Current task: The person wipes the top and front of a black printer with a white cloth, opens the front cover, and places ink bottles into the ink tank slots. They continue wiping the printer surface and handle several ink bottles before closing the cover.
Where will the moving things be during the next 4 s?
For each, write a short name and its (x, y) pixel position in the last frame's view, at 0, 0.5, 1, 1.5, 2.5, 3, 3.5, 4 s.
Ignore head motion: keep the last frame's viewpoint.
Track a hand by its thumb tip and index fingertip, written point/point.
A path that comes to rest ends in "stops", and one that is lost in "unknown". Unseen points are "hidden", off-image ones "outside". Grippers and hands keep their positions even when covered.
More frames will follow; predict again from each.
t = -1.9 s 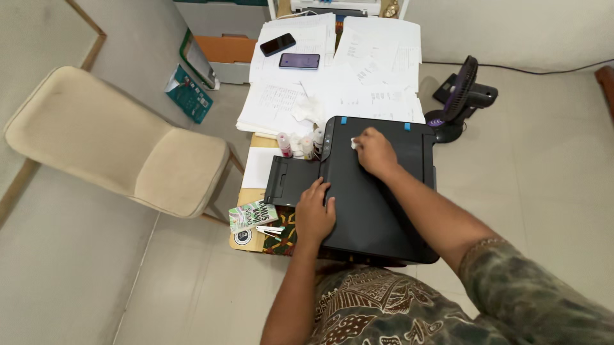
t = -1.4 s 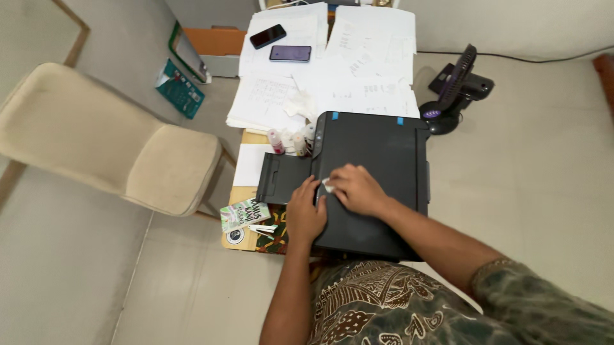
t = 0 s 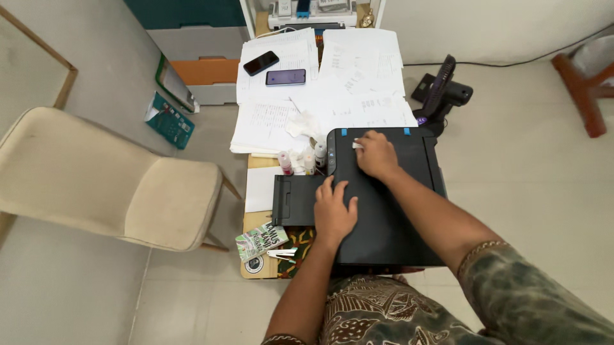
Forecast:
crumpled white wiping cloth: (357, 145) (347, 153) (371, 185) (366, 201) (373, 204) (364, 200) (312, 229) (327, 249)
black paper tray stopper flap: (286, 200) (286, 200) (286, 200) (286, 200) (288, 193) (264, 186) (250, 213) (250, 213)
left hand: (355, 199)/(345, 182) (352, 201)/(344, 183) (352, 201)/(344, 184) (351, 198)/(342, 182) (285, 198)/(278, 195) (262, 189)/(249, 187) (315, 262)/(299, 219) (314, 261)/(292, 232)
right hand: (359, 148)/(356, 143) (354, 161)/(348, 152) (376, 191)/(370, 183) (373, 206)/(366, 200) (380, 209)/(373, 204) (371, 203)/(365, 199) (320, 233)/(314, 231) (338, 257)/(329, 252)

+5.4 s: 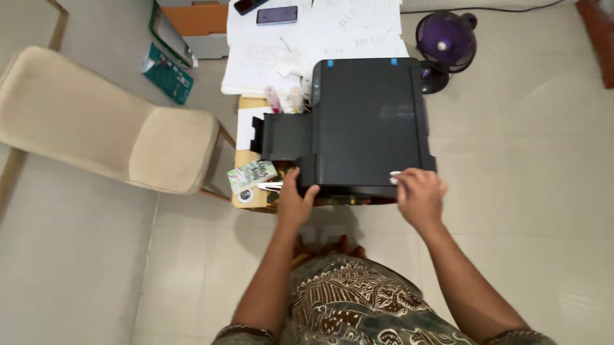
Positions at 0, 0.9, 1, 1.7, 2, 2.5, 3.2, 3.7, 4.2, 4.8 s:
crumpled white wiping cloth: (394, 177) (328, 194) (331, 192) (357, 176) (372, 176) (368, 166) stops
black ink tank cover: (307, 171) (310, 198) (302, 196) (296, 198) (304, 197) (304, 197) (302, 194) (316, 184) (309, 181) (309, 181)
left hand: (316, 186)/(295, 168) (312, 215)/(304, 179) (306, 212)/(295, 176) (286, 216)/(276, 176) (282, 214)/(267, 175) (284, 196)/(286, 189) (291, 181)/(299, 183) (287, 145)/(292, 136) (308, 95)/(312, 82) (313, 87)/(322, 79)
right hand: (400, 183)/(397, 178) (325, 199)/(319, 193) (327, 195)/(323, 189) (351, 181)/(349, 170) (364, 179)/(364, 170) (355, 174)/(365, 157) (277, 200)/(296, 187) (298, 193)/(308, 180) (297, 193)/(314, 182) (269, 186)/(284, 185)

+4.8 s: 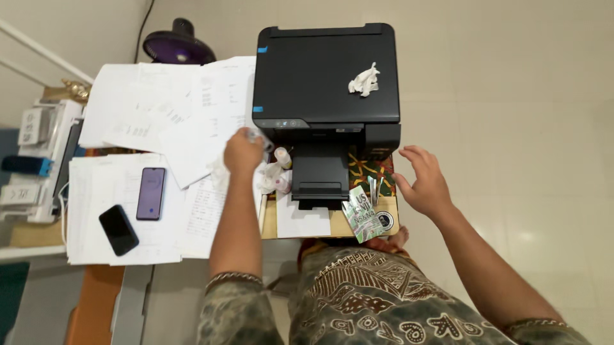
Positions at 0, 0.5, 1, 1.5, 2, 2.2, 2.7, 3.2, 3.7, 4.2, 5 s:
black Epson ink bottle: (259, 140) (296, 141) (348, 147) (345, 145) (332, 152) (333, 154) (329, 155) (333, 154) stops
black ink tank cover: (382, 137) (382, 137) (382, 137) (382, 137) (382, 137) (382, 137) (382, 137) (382, 138) (383, 139) (383, 157) (382, 163)
left hand: (259, 137)/(248, 129) (281, 122)/(278, 121) (336, 150)/(339, 143) (344, 166)/(350, 157) (331, 168)/(338, 159) (329, 172)/(335, 161) (328, 178)/(333, 165) (332, 181)/(337, 165) stops
right hand: (395, 176)/(402, 152) (358, 173)/(358, 155) (361, 176)/(356, 163) (356, 177)/(354, 161) (362, 181)/(358, 170) (369, 176)/(367, 165) (400, 139)/(404, 126) (394, 144)/(398, 125) (389, 150)/(395, 128) (394, 158)/(400, 150) (394, 177)/(397, 170)

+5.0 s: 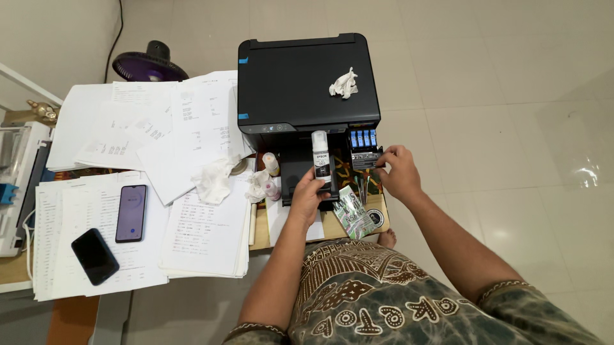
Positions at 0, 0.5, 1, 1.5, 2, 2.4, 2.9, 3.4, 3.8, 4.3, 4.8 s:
black Epson ink bottle: (321, 158) (323, 161) (328, 160) (366, 155) (393, 154) (401, 140) (398, 146) (392, 151) (382, 148) (372, 152) (367, 154)
left hand: (322, 181)/(324, 164) (324, 183)/(326, 166) (329, 182)/(333, 168) (366, 181)/(360, 168) (386, 181)/(375, 169) (382, 184)/(366, 172) (370, 180)/(354, 165) (363, 178)/(353, 162) (369, 171)/(354, 152) (384, 179)/(367, 160) (379, 183)/(365, 164)
right hand: (377, 172)/(380, 165) (376, 171)/(379, 165) (376, 170)/(379, 164) (375, 172)/(370, 160) (399, 166)/(392, 155) (407, 150)/(399, 142) (401, 158)/(396, 149) (392, 164)/(391, 152) (385, 160)/(383, 148) (377, 166)/(372, 155) (383, 153)/(373, 148)

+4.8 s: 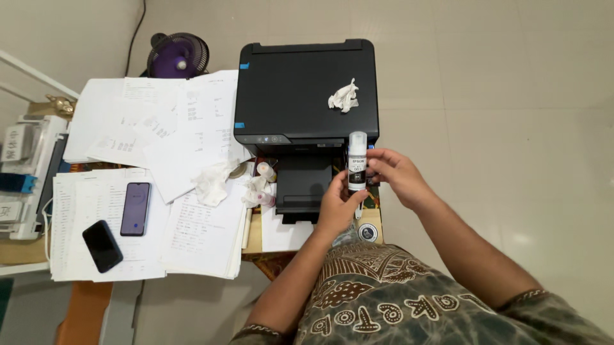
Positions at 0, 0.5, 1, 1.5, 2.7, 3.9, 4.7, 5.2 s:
black Epson ink bottle: (357, 161) (358, 166) (345, 169) (327, 168) (305, 165) (364, 154) (403, 157) (399, 156)
left hand: (366, 192)/(355, 170) (365, 197)/(355, 174) (353, 196)/(343, 178) (339, 194)/(326, 179) (321, 193)/(307, 175) (360, 190)/(353, 170) (353, 151)/(353, 140) (358, 157)/(358, 155)
right hand: (372, 161)/(365, 155) (367, 145)/(362, 140) (345, 150)/(342, 146) (325, 151)/(324, 148) (309, 175)/(308, 170) (364, 174)/(362, 161) (399, 176)/(398, 159) (396, 174)/(394, 158)

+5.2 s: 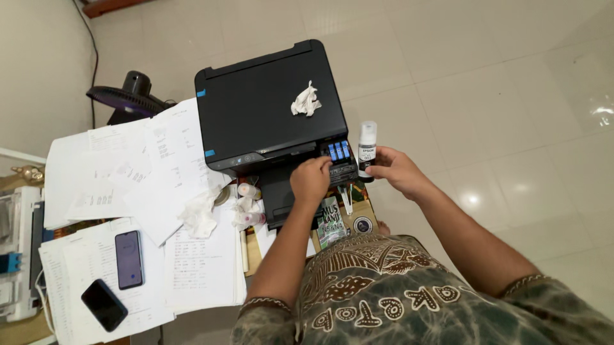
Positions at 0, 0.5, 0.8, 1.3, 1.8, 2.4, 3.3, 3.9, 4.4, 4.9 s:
black Epson ink bottle: (367, 151) (359, 141) (359, 139) (345, 144) (346, 145) (321, 135) stops
left hand: (329, 162)/(329, 159) (330, 171)/(329, 168) (330, 172)/(329, 169) (329, 173)/(330, 169) (320, 155)/(313, 135) (320, 149)/(313, 141) (319, 154)/(310, 140) (323, 158)/(315, 151) (323, 160)/(311, 148) (321, 161)/(310, 148)
right hand: (368, 170)/(363, 154) (362, 160)/(357, 146) (361, 158)/(356, 145) (351, 163)/(346, 146) (355, 151)/(350, 133) (325, 140)/(316, 121) (330, 143)/(313, 117) (323, 139)/(304, 116) (326, 140)/(310, 112) (325, 138)/(313, 110)

